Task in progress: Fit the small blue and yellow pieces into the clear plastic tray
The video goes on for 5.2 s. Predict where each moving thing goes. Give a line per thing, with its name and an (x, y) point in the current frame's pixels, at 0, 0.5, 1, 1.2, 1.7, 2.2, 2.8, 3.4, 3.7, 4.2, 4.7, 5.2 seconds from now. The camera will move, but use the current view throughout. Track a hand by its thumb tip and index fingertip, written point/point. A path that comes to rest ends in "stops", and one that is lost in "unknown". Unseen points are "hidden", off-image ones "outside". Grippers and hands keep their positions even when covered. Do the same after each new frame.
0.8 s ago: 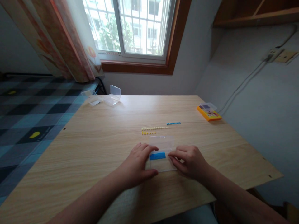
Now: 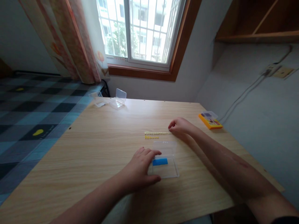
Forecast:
small blue piece: hidden hidden (173, 130) (180, 161) (176, 164) (172, 166) (171, 162) (169, 160) stops
right hand: (171, 129)/(169, 130) (165, 128)/(165, 129) (173, 131)/(172, 132) (181, 159)/(180, 162) (174, 164)/(176, 169) (179, 167)/(173, 170) (178, 163)/(172, 165) (177, 164)/(173, 167) (175, 163)/(170, 166) (175, 164)/(175, 168) (175, 161)/(170, 165) (182, 131)/(177, 126)

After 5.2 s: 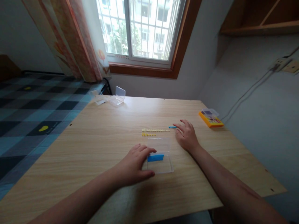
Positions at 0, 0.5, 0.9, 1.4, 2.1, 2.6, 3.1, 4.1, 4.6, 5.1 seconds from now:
small blue piece: (169, 128) (171, 128) (174, 132) (172, 156) (165, 167) (164, 157) stops
right hand: (180, 128)/(175, 124) (174, 131)/(170, 129) (175, 133)/(174, 131) (174, 155)/(171, 156) (171, 166)/(166, 168) (170, 161)/(166, 163) (170, 159)/(166, 162) (170, 160)/(168, 164) stops

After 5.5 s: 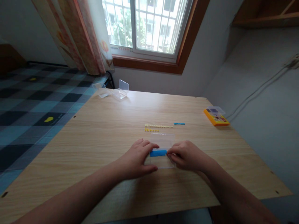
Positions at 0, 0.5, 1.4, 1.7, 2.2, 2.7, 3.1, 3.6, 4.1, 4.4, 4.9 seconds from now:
small blue piece: (174, 124) (174, 124) (177, 132) (180, 133) (175, 143) (169, 157) (167, 157) (167, 156) (166, 154) stops
small blue piece: (176, 124) (176, 124) (179, 133) stops
right hand: (172, 156)/(170, 161) (190, 124)/(186, 121) (183, 135)/(177, 132) (180, 134)/(179, 134) (183, 138)/(181, 141) (172, 158)/(170, 161) (172, 157)/(169, 161) (173, 157)/(168, 160) (172, 156)/(167, 159) (175, 148)/(169, 150) (182, 133)/(179, 132)

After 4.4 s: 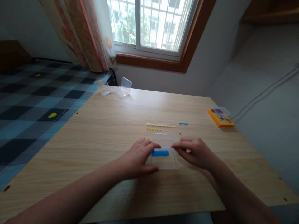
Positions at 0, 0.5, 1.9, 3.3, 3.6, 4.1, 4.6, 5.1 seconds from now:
small blue piece: (180, 133) (180, 133) (168, 162) (168, 155) stops
small blue piece: (179, 124) (179, 124) (179, 124) (179, 124) (179, 124) (180, 127) (183, 129) (172, 161)
right hand: (177, 149)/(171, 150) (184, 133)/(181, 132) (175, 164)/(173, 168) (183, 141)/(180, 142) (185, 128)/(183, 122) (181, 129)/(179, 127) (184, 128)/(183, 129) (173, 160)/(172, 163)

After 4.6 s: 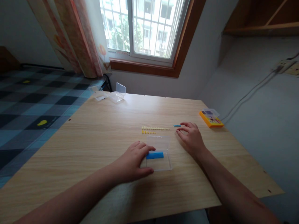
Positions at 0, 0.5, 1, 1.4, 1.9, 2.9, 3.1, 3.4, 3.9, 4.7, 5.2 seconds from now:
small blue piece: (176, 131) (166, 162) (164, 162) (162, 162) (165, 156) (164, 153) stops
right hand: (178, 130)/(177, 131) (168, 162)/(167, 165) (166, 162)/(166, 167) (169, 162)/(164, 165) (171, 159)/(170, 163) (170, 157)/(166, 160) (170, 158)/(169, 162) (169, 158)/(170, 163) (169, 158)/(167, 162) (177, 131)/(175, 124) (176, 131)/(175, 129)

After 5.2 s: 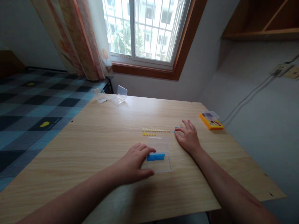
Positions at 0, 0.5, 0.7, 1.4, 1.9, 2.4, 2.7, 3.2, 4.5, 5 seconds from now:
small blue piece: (175, 131) (177, 135) (168, 158) (165, 168) (167, 164) (165, 156) stops
small blue piece: hidden (176, 128) (176, 128) (176, 128) (176, 128) (176, 128) (176, 128) (176, 128) (175, 144) (162, 165)
right hand: (176, 133)/(175, 131) (178, 136)/(177, 138) (172, 159)/(170, 162) (172, 165)/(168, 169) (174, 165)/(169, 169) (171, 159)/(165, 161) (172, 157)/(167, 159) (182, 132)/(180, 125) (177, 144)/(176, 146) (167, 165)/(166, 170)

